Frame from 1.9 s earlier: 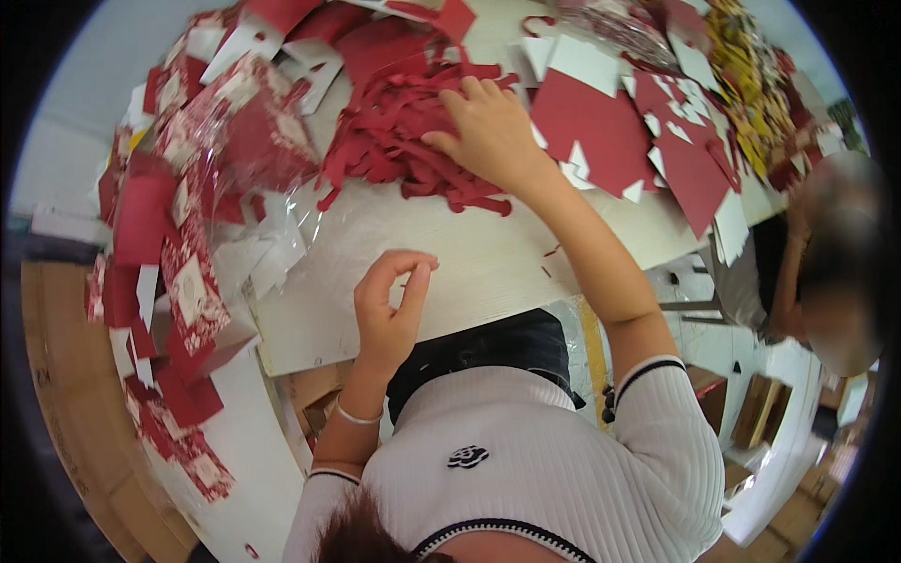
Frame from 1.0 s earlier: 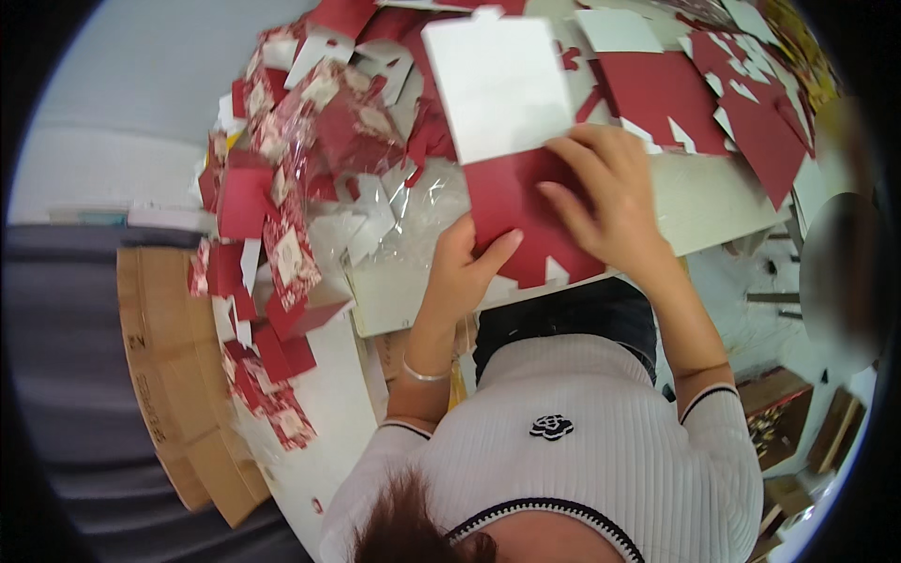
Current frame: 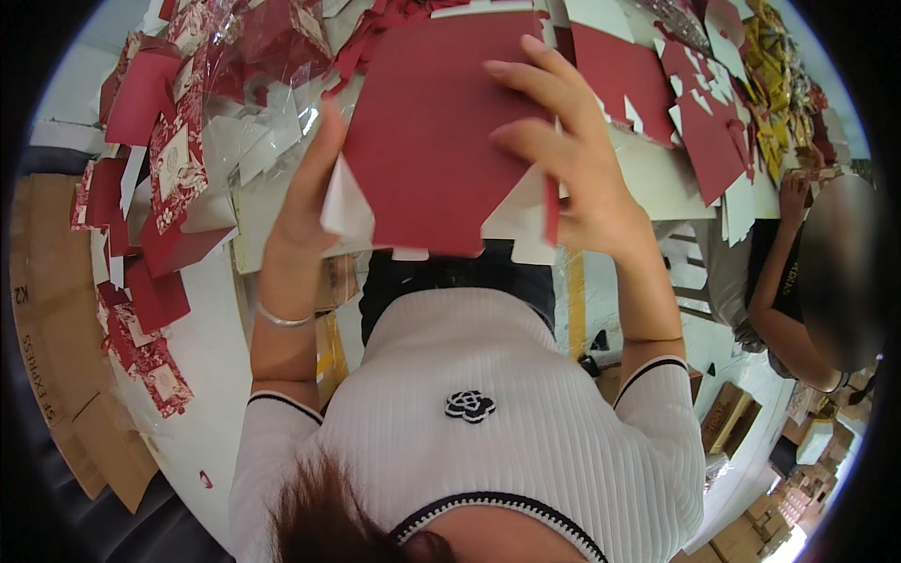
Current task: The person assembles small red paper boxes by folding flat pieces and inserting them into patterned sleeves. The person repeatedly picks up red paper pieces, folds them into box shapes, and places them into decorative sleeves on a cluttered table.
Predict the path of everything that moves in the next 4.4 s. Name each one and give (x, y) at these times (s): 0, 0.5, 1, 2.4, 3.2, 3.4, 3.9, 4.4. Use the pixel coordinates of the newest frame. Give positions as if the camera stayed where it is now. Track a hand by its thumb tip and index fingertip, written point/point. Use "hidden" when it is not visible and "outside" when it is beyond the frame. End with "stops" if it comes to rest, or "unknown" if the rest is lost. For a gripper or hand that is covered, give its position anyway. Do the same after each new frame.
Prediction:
red floral paper box: (443, 134) (498, 13) (470, 206) (408, 110) (446, 142) (427, 233) (405, 186) (416, 170)
left hand: (328, 138)/(389, 91) (445, 25)/outside (374, 244)/(344, 111) (268, 126)/(326, 77) (404, 185)/(348, 112) (404, 206)/(402, 171) (358, 209)/(387, 197) (423, 215)/(422, 184)
right hand: (513, 181)/(502, 123) (534, 88)/outside (564, 261)/(578, 95) (479, 217)/(472, 204) (484, 218)/(518, 108) (476, 241)/(486, 152) (450, 216)/(428, 197) (465, 211)/(437, 172)

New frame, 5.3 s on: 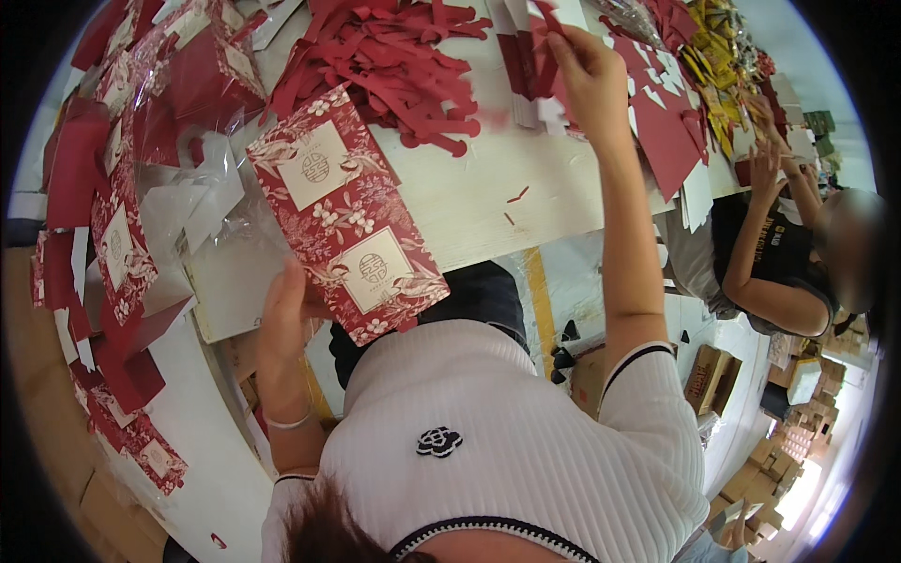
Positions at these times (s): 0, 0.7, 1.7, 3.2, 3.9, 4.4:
red floral paper box: (345, 211) (325, 217) (325, 217) (328, 237) (343, 224) (327, 220)
red paper handle strip: (549, 25) (373, 207) (389, 263) (355, 207) (358, 172) (334, 163)
left hand: (298, 253)/(329, 251) (323, 202)/(375, 179) (399, 277)/(393, 251) (317, 254)/(338, 226) (348, 218)/(368, 214) (324, 237)/(320, 215)
right hand: (554, 37)/(541, 31) (409, 229)/(397, 239) (410, 274)/(385, 246) (358, 204)/(347, 199) (352, 195)/(329, 191) (327, 154)/(305, 141)

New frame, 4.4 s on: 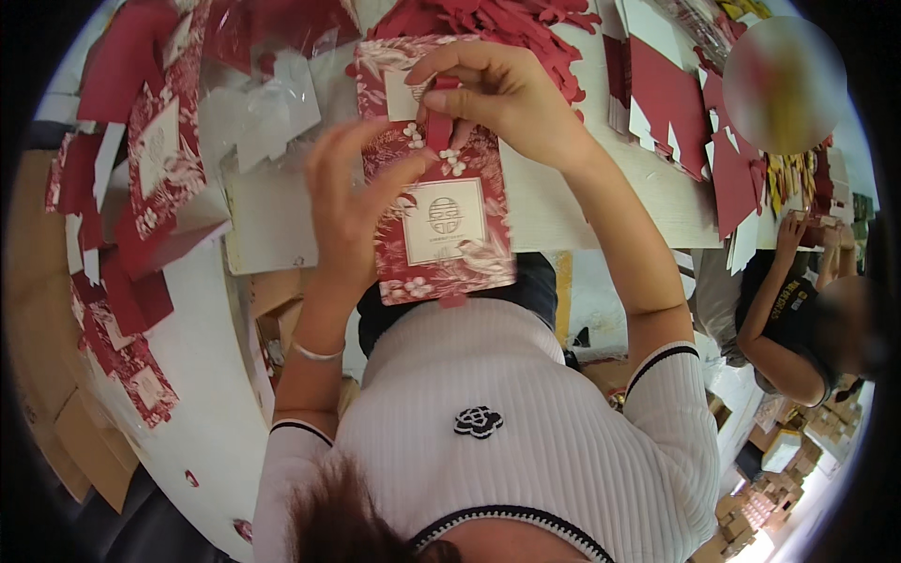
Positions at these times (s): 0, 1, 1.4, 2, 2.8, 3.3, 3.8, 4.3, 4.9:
red floral paper box: (664, 87) (664, 87) (648, 87) (645, 38) (638, 103) (675, 139) (625, 145) (551, 126) (569, 129)
left hand: (407, 188)/(408, 163) (459, 95)/(466, 62) (505, 148)/(515, 125) (616, 102)/outside (434, 66)/(460, 29) (583, 125)/outside (512, 133)/outside (407, 113)/(408, 42) (474, 124)/(477, 79)
right hand: (436, 102)/(414, 81) (712, 56)/(708, 53) (633, 35)/(650, 44) outside (629, 189)/(710, 102) (652, 133)/(699, 43) (628, 128)/(681, 53) (605, 142)/(627, 58) (623, 109)/(624, 82)

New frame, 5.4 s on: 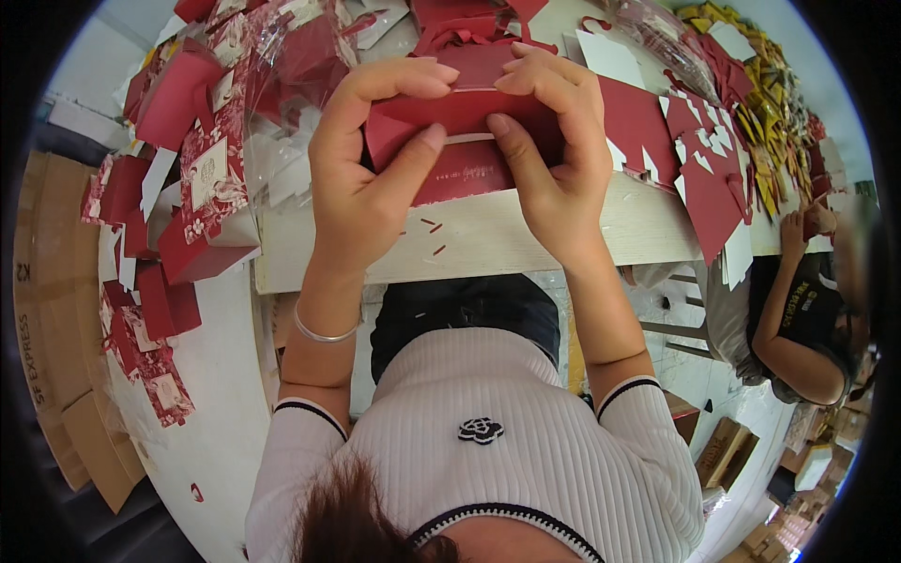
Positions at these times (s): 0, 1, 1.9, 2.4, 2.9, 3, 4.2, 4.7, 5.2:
red floral paper box: (462, 127) (483, 187) (521, 178) (530, 220) (466, 214) (451, 196) (403, 173) (399, 202) (420, 203)
red paper handle strip: hidden hidden hidden hidden hidden hidden (538, 139) (567, 118) (431, 174)
left hand: (433, 130)/(433, 92) (470, 266)/(444, 196) (492, 257)/(464, 175) (477, 238)/(453, 175) (423, 168)/(419, 163) (379, 139)/(360, 110) (385, 187)/(391, 169) (364, 208)/(346, 234) (431, 206)/(437, 189)
right hand: (499, 119)/(503, 84) (548, 289)/(533, 283) (511, 229)/(504, 218) (533, 257)/(525, 231) (518, 200)/(521, 194) (515, 186)/(524, 178) (532, 141)/(548, 128) (596, 147)/(594, 141) (491, 238)/(485, 216)

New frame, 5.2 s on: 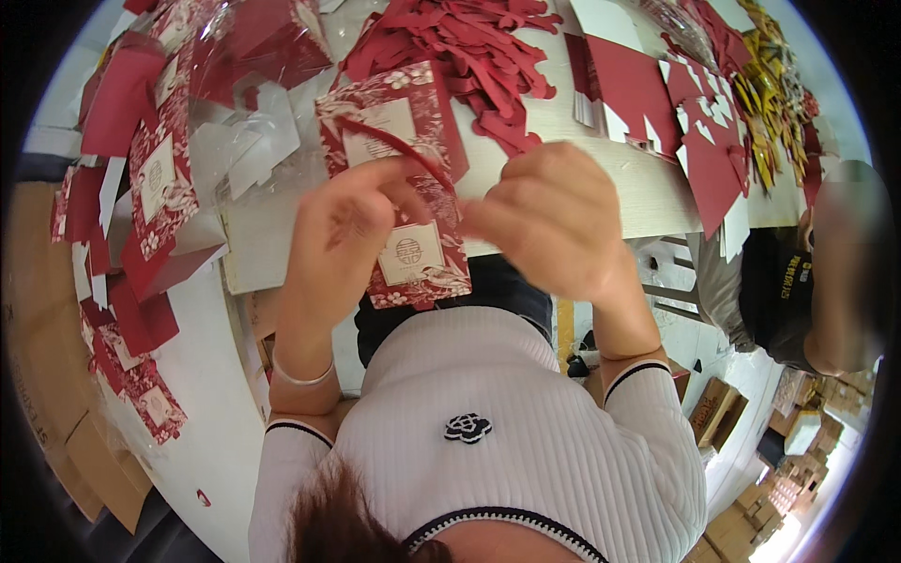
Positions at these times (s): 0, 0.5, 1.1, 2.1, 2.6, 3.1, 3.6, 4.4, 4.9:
red floral paper box: (397, 180) (397, 180) (397, 180) (397, 180) (397, 180) (397, 190) (399, 187) (407, 181) (417, 174)
red paper handle strip: (411, 152) (405, 210) (412, 175) (425, 248) (430, 249) (423, 180) (415, 165) (416, 147) (423, 136)
left hand: (413, 192)/(419, 169) (394, 169)/(395, 126) (395, 178)/(410, 148) (425, 263)/(420, 239) (396, 260)/(390, 239) (393, 215)/(404, 202) (380, 208)/(402, 190) (384, 186)/(410, 182) (391, 184)/(416, 178)
right hand: (485, 224)/(479, 202) (475, 220)/(443, 199) (423, 207)/(431, 207) (432, 260)/(423, 230) (440, 249)/(426, 239) (433, 191)/(425, 178) (439, 185)/(422, 175) (414, 161)/(405, 159) (425, 149)/(422, 144)

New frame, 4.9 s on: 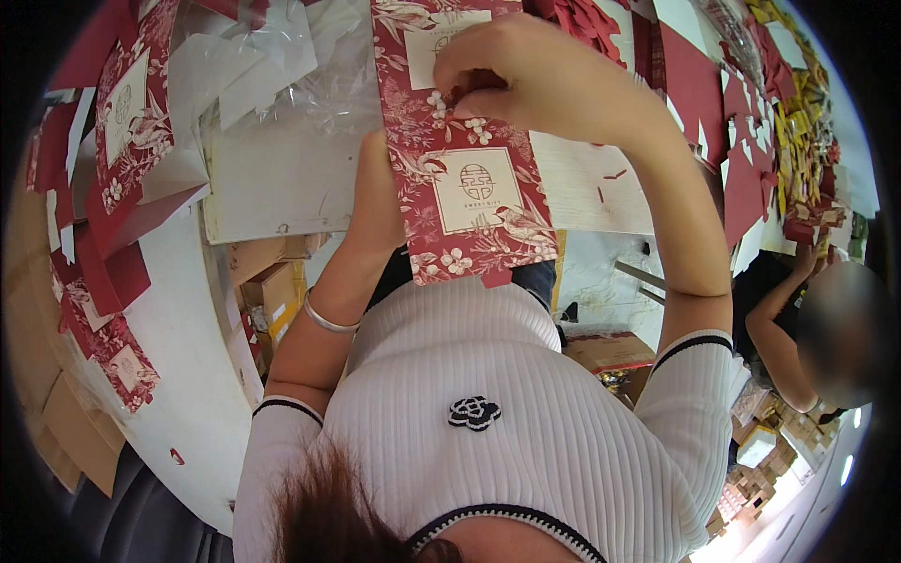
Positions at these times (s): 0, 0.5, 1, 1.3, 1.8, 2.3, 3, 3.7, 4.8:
red floral paper box: (462, 127) (470, 129) (488, 93) (472, 66) hidden hidden hidden hidden hidden
red floral paper box: (690, 84) (690, 84) (690, 84) (690, 84) (690, 84) (674, 67) (764, 23) (691, 58) hidden
red paper handle strip: (476, 83) (475, 75) outside hidden hidden hidden hidden hidden hidden
left hand: (421, 131)/(451, 128) (437, 142)/(447, 130) (413, 86)/(410, 41) outside outside (536, 110)/(545, 94) (641, 81)/outside outside unknown
right hand: (476, 99)/(473, 91) (470, 95)/(457, 83) outside (598, 218)/outside (778, 74)/(764, 64) (660, 20)/(670, 30) unknown

